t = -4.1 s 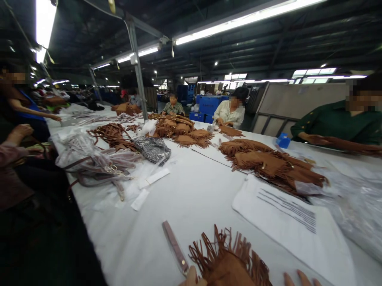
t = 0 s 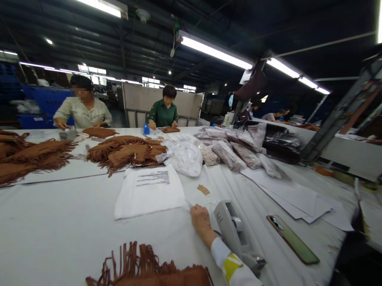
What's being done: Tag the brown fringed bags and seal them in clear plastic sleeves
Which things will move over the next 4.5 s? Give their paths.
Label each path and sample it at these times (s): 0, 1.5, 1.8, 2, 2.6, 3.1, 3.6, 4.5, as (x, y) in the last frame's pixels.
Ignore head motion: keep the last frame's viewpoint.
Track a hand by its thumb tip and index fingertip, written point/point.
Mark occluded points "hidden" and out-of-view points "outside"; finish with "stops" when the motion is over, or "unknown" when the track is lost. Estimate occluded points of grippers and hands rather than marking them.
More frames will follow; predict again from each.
right hand: (191, 210)/(191, 213) (160, 267)/(156, 269) outside outside outside outside outside outside

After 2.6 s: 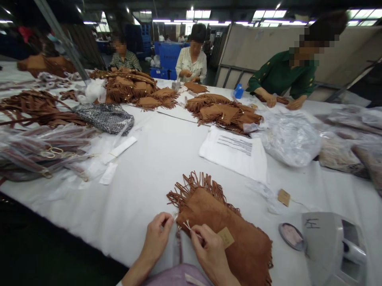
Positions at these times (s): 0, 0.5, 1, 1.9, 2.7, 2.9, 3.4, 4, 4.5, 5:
kraft paper hang tag with string: (225, 238) (229, 241) (225, 244) (217, 244) (206, 243) (203, 243) (196, 242) (189, 230) (184, 208) (171, 205)
left hand: (173, 219)/(174, 223) (177, 217)/(177, 221) (180, 218)/(178, 220) (175, 214)/(176, 210) (174, 196)/(175, 200) (178, 195)/(177, 199) (179, 210)/(179, 212) (170, 197)/(171, 202) (177, 204)/(177, 199) (179, 208)/(180, 202)
right hand: (193, 230)/(191, 236) (190, 222)/(186, 224) (191, 222)/(186, 223) (180, 216)/(178, 220) (180, 209)/(176, 211) (179, 206)/(177, 212) (181, 206)/(181, 212) (186, 220)/(182, 219) (184, 208)/(181, 207) (184, 211)/(177, 207)

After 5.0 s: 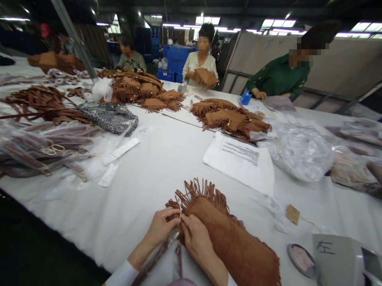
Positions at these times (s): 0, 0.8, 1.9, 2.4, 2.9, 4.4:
brown fringed suede bag: (230, 241) (224, 246) (231, 247) (238, 239) hidden (221, 269)
kraft paper hang tag with string: (171, 216) (153, 210) (156, 214) hidden hidden (160, 218)
left hand: (179, 219)/(181, 213) (150, 202)/(149, 196) (186, 230)/(188, 233) (200, 217)/(200, 216) unknown
right hand: (185, 223)/(177, 218) (212, 264)/(208, 245) outside outside outside (253, 285)/(238, 269)

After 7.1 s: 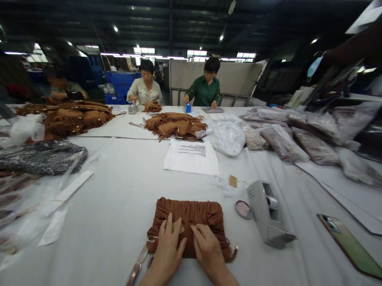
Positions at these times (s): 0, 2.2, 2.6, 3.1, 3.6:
right hand: (198, 234)/(191, 225) (178, 240)/(172, 232) (178, 241)/(172, 231) (181, 240)/(177, 231) (189, 250)/(181, 244)

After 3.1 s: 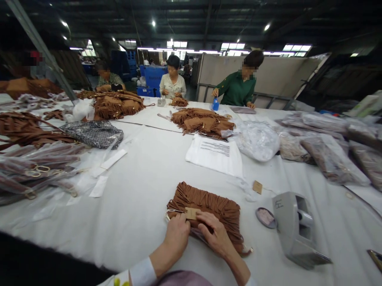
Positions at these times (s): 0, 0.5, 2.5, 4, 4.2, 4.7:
brown fringed suede bag: (206, 217) (207, 216) (201, 203) stops
left hand: (185, 226)/(187, 228) (171, 213)/(167, 205) (187, 184)/(190, 171) (206, 158)/(203, 158) (198, 150)/(200, 151) (189, 138)/(187, 138)
right hand: (199, 226)/(195, 218) (204, 238)/(197, 230) (243, 180)/(241, 184) (236, 162)/(235, 163) (247, 160)/(244, 160) (240, 153)/(244, 153)

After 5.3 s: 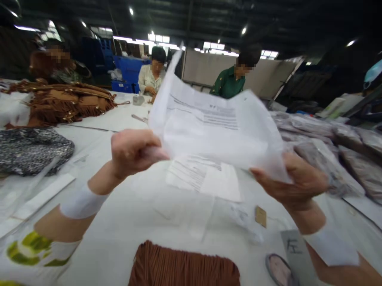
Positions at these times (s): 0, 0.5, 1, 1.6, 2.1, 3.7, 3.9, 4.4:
clear plastic sleeve with printed text: (212, 127) (190, 218) (186, 229) (185, 229) (182, 248) outside outside outside
left hand: (161, 151)/(154, 149) (139, 243)/(142, 246) (133, 243)/(135, 249) (129, 261)/(128, 261) outside outside outside outside
right hand: (258, 166)/(270, 166) (232, 263)/(230, 265) (234, 279)/(231, 279) (230, 277)/(236, 280) outside unknown

